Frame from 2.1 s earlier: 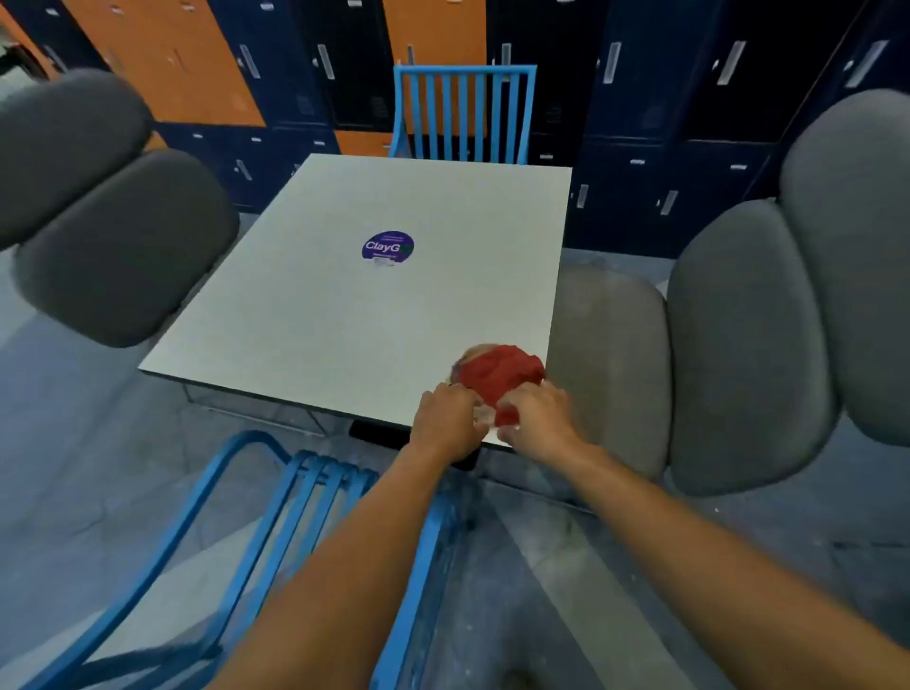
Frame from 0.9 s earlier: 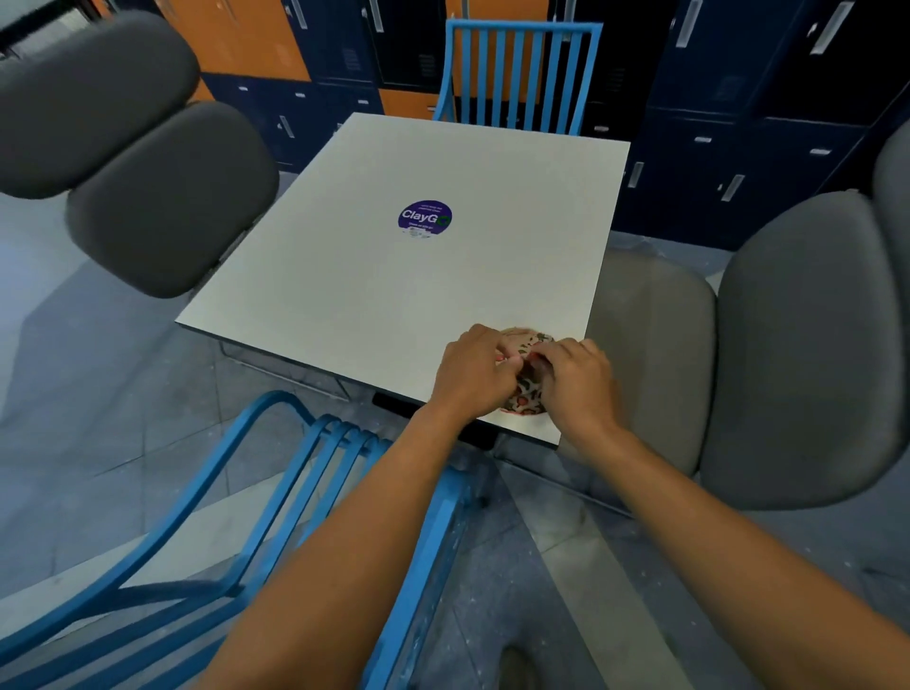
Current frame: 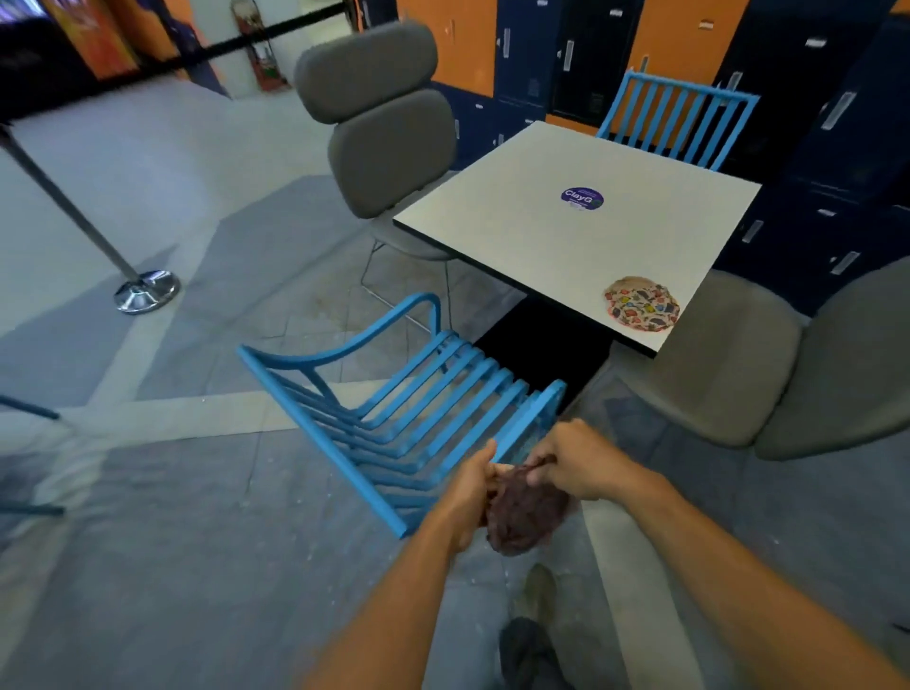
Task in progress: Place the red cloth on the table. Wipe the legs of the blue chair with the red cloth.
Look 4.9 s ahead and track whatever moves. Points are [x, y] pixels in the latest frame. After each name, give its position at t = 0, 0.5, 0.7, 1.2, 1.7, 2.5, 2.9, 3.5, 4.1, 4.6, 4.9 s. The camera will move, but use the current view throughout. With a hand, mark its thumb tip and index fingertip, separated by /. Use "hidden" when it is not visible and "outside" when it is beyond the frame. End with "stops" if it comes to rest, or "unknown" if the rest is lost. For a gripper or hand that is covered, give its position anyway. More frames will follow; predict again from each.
red cloth: [523, 509] [459, 629] [459, 637] outside outside [426, 593] [441, 543] stops
left hand: [495, 447]/[526, 488] [447, 586]/[479, 612] [450, 621]/[490, 620] [502, 663]/[533, 653] [441, 689]/[472, 687] [415, 575]/[430, 579] [437, 546]/[437, 532] [450, 536]/[446, 536] [444, 525]/[441, 525] [447, 527]/[443, 531] [449, 532]/[444, 532]
right hand: [528, 479]/[523, 470] [453, 557]/[456, 569] [453, 576]/[457, 590] [486, 638]/[484, 629] [476, 593]/[477, 593] [482, 548]/[463, 522] [463, 523]/[451, 522] [458, 522]/[452, 519] [459, 525]/[449, 523] stops

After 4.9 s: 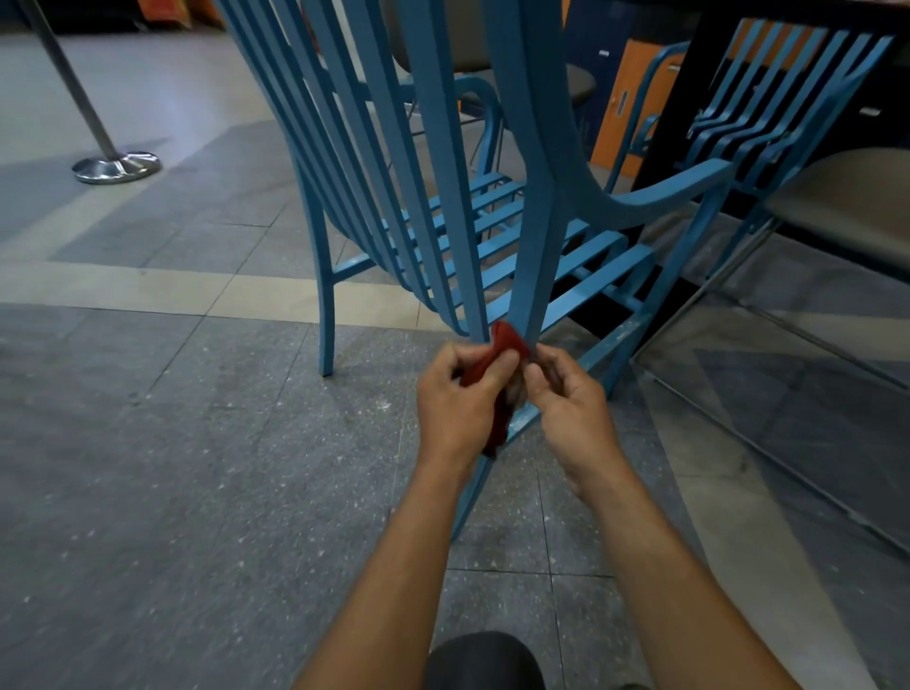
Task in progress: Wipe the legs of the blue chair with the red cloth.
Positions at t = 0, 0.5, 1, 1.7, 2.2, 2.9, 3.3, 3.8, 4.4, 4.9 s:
red cloth: [499, 378] [489, 413] [480, 443] [473, 476] [469, 489] [438, 549] [446, 542] [442, 539] [451, 590] [371, 504]
left hand: [512, 356]/[499, 359] [501, 393]/[490, 394] [494, 430]/[484, 433] [484, 459]/[475, 460] [480, 473]/[471, 474] [451, 539]/[446, 527] [455, 542]/[451, 549] [447, 542]/[455, 557] [461, 557]/[457, 559] [389, 511]/[372, 515]
right hand: [525, 364]/[513, 341] [527, 377]/[517, 341] [511, 395]/[522, 359] [488, 402]/[513, 384] [495, 409]/[514, 394] [491, 419]/[508, 406] [491, 419]/[506, 407] [491, 421]/[506, 409] [467, 436]/[484, 426] [367, 450]/[396, 426]

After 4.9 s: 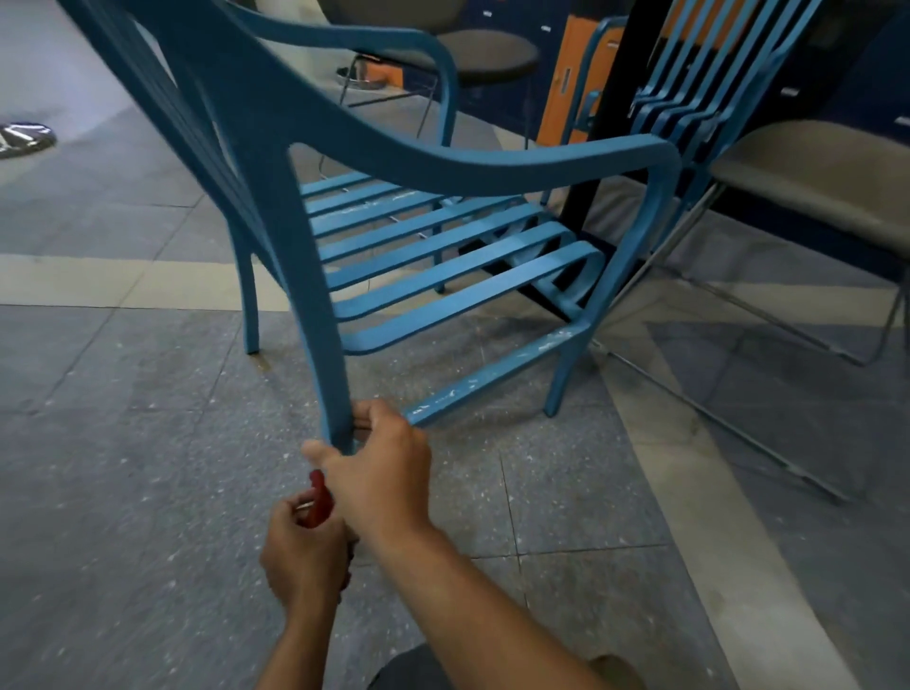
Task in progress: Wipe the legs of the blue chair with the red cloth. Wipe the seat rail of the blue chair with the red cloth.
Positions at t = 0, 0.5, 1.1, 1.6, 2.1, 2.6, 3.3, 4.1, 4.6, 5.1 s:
red cloth: [318, 501] [290, 503] [360, 502] [290, 507] [182, 536] [207, 414] [192, 397] [234, 394] [359, 416] [349, 419]
blue slatted metal armchair: [398, 235] [398, 235] [383, 230] [367, 263] [338, 271] [335, 279] [344, 271] [360, 277] stops
left hand: [340, 507]/[320, 512] [325, 480]/[288, 506] [324, 462]/[345, 456] [252, 463]/[276, 460] [178, 491]/[165, 493] [202, 428]/[208, 402] [186, 401]/[193, 405] [227, 405]/[219, 404] [353, 424]/[347, 421] [348, 439]/[338, 426]
right hand: [305, 439]/[339, 410] [553, 303]/[589, 293] [473, 294]/[486, 278] [444, 325]/[472, 313] [395, 337]/[433, 330] [391, 336]/[429, 330] [419, 352]/[438, 314] [466, 387]/[473, 338] [472, 387]/[474, 330] [478, 396]/[481, 335]

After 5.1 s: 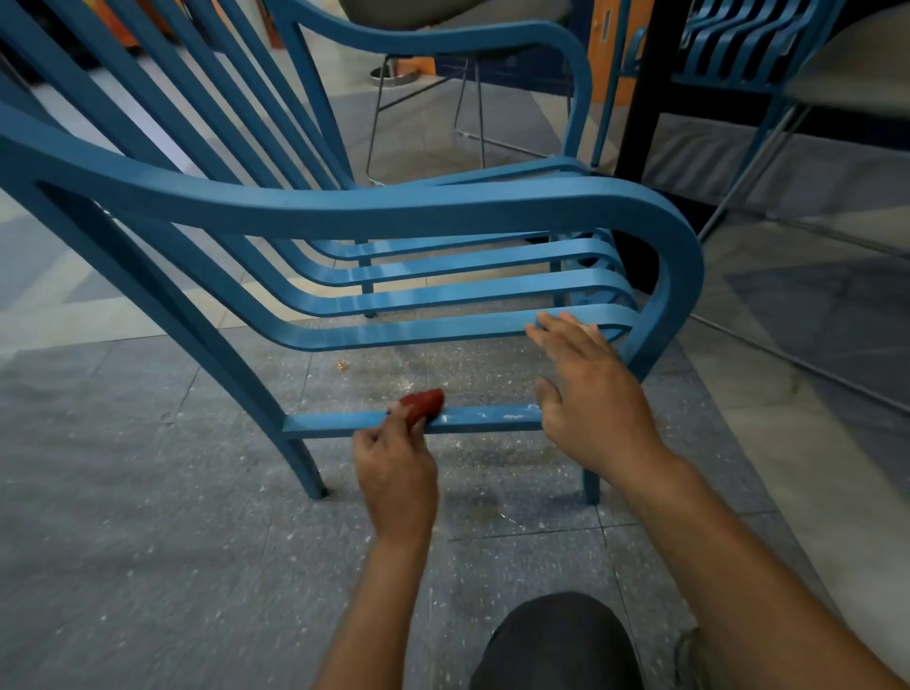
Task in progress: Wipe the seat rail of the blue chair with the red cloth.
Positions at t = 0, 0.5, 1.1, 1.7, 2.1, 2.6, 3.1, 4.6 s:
red cloth: [421, 407] [412, 389] [561, 394] [593, 417] [565, 401] [574, 407] [568, 400] [418, 518]
blue slatted metal armchair: [412, 270] [412, 270] [412, 270] [412, 270] [412, 270] [412, 270] [412, 270] [353, 272]
left hand: [422, 425]/[411, 413] [411, 402]/[396, 398] [559, 409]/[549, 403] [584, 431]/[585, 413] [551, 406]/[554, 386] [556, 418]/[565, 400] [550, 410]/[550, 390] [413, 477]/[409, 467]
right hand: [539, 373]/[536, 313] [595, 387]/[615, 390] [601, 373]/[633, 358] [622, 368]/[634, 359] [630, 374]/[639, 353] [631, 375]/[638, 356] [629, 374]/[640, 349] [404, 424]/[423, 385]

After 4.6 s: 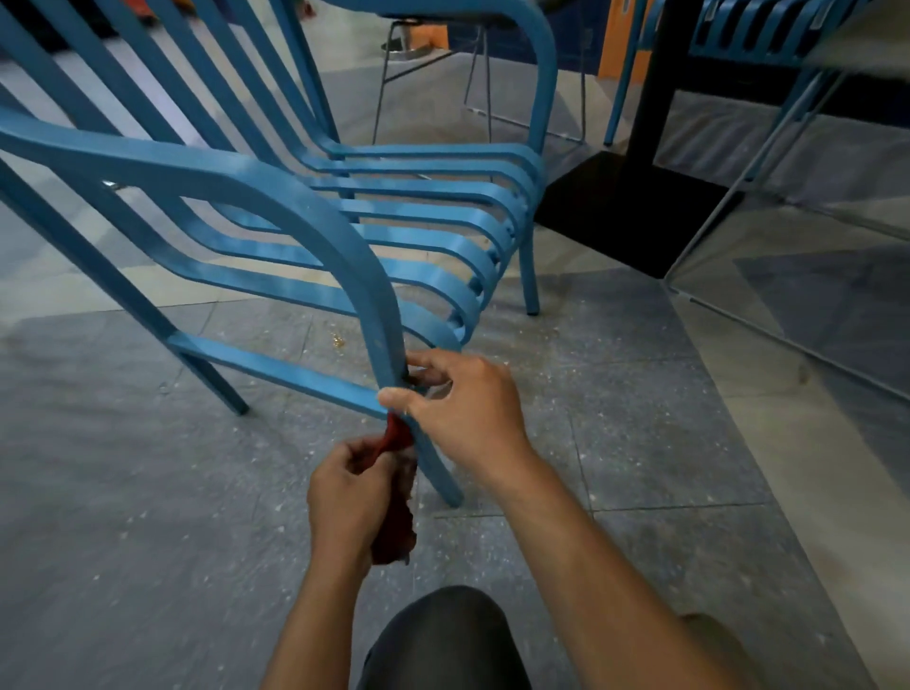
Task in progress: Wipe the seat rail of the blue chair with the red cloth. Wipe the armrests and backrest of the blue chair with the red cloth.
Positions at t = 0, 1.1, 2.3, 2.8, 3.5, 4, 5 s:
red cloth: [395, 491] [376, 409] [480, 430] [420, 385] [444, 443] [425, 484] [381, 506]
left hand: [392, 449]/[388, 439] [374, 370]/[358, 366] [404, 425]/[400, 405] [383, 399]/[378, 342] [385, 359]/[378, 332] [387, 353]/[393, 363] [306, 393]/[327, 376]
right hand: [379, 392]/[403, 355] [373, 435]/[389, 419] [477, 400]/[473, 380] [407, 347]/[422, 348] [419, 407]/[429, 404] [410, 451]/[423, 454] [364, 473]/[382, 480]

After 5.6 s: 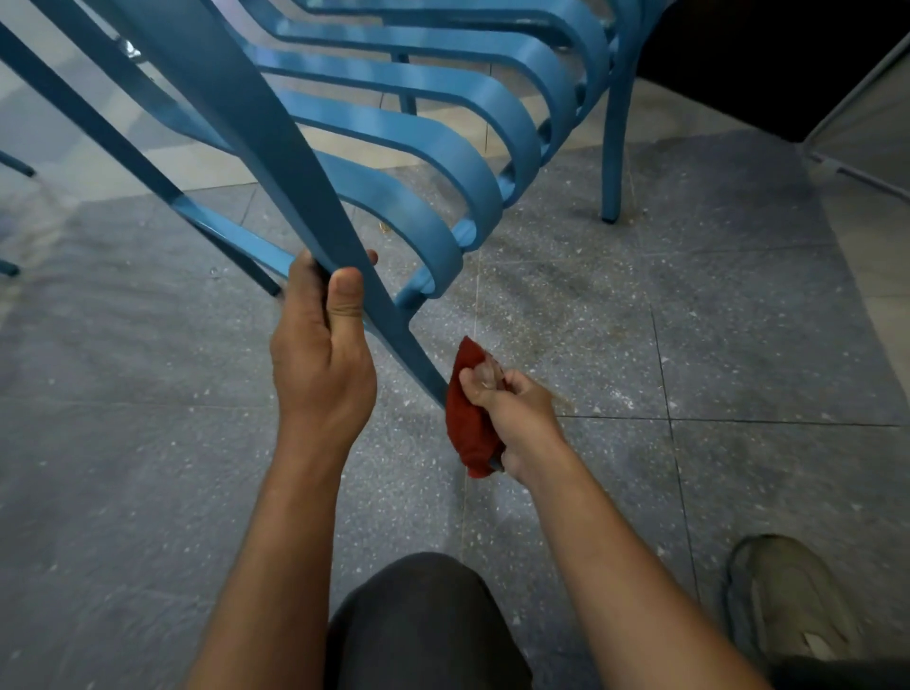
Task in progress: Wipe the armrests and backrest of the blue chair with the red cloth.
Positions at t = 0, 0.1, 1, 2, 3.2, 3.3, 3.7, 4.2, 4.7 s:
red cloth: [472, 408] [446, 400] [505, 415] [480, 449] [510, 355] [537, 335] [597, 321] [585, 257] [568, 226]
blue slatted metal armchair: [377, 92] [377, 92] [377, 92] [377, 92] [377, 92] [377, 92] [377, 92] [350, 80] [321, 99]
left hand: [340, 261]/[359, 239] [340, 265]/[360, 245] [339, 270]/[356, 255] [331, 270]/[347, 253] [399, 324]/[383, 331] [497, 307]/[472, 308] [477, 181]/[499, 204] [438, 161]/[464, 173] [314, 223]/[350, 221]
right hand: [453, 376]/[471, 383] [426, 370]/[448, 378] [483, 391]/[503, 396] [474, 423]/[484, 423] [498, 323]/[518, 328] [520, 307]/[541, 316] [595, 282]/[614, 295] [559, 215]/[597, 178] [540, 182]/[595, 107]

